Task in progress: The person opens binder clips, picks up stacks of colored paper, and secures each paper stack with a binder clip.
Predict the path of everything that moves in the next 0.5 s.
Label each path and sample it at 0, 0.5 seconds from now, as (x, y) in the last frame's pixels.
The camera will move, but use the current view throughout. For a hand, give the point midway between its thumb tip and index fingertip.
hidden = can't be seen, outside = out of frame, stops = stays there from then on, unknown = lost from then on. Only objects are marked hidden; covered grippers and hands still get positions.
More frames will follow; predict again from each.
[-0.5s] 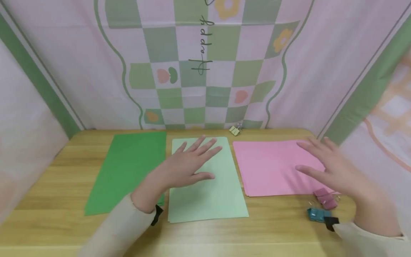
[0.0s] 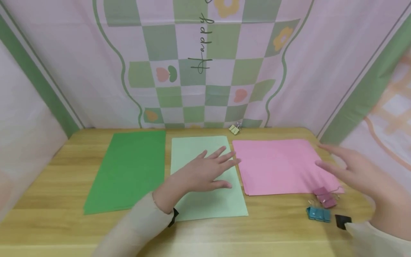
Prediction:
left hand: (245, 173) (253, 183)
right hand: (327, 153) (338, 160)

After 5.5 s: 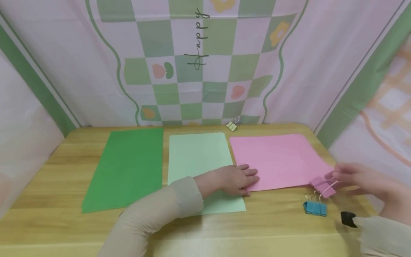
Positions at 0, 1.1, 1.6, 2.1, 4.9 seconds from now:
pink binder clip: (323, 186) (334, 164) (331, 160) (328, 156) hidden
right hand: (340, 176) (361, 162) unknown

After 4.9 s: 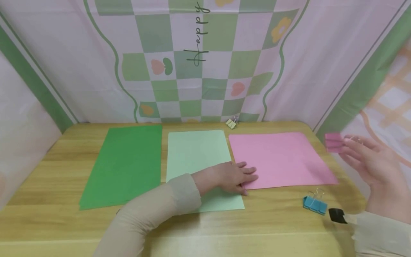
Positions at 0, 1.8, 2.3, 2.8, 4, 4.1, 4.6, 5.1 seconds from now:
pink paper stack: (279, 160) (279, 160) (279, 160) (280, 161) (283, 162) (283, 162) (275, 152) (259, 147)
left hand: (262, 186) (245, 148) (244, 139) (243, 146) (250, 140) (252, 136) (245, 123) (228, 120)

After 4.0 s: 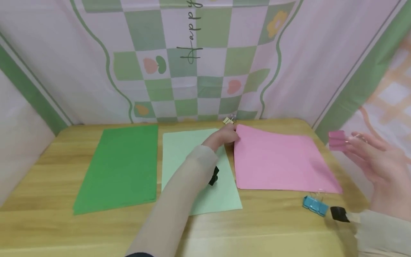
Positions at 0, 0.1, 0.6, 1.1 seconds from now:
pink paper stack: (281, 161) (282, 161) (273, 151) (257, 146)
left hand: (248, 138) (250, 135) (242, 121) (224, 118)

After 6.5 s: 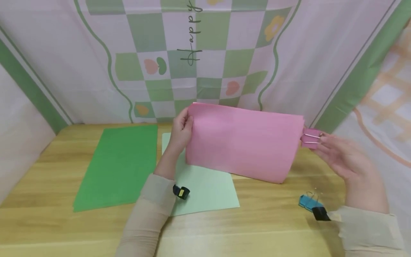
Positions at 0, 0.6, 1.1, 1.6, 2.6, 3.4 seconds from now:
left hand: (203, 111) (211, 116) (210, 118) (208, 115) stops

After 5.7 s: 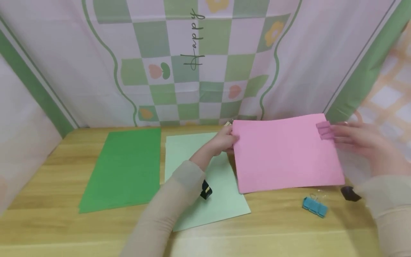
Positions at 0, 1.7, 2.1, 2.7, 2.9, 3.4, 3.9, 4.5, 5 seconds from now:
pink paper stack: (285, 153) (277, 165) stops
pink binder clip: (325, 130) (307, 146) stops
light green paper stack: (208, 181) (208, 181) (208, 181) (203, 179) (202, 179) (201, 177) stops
left hand: (248, 133) (229, 142) (200, 166) (199, 179) (196, 181) (192, 178) (192, 160) (190, 143) (186, 141)

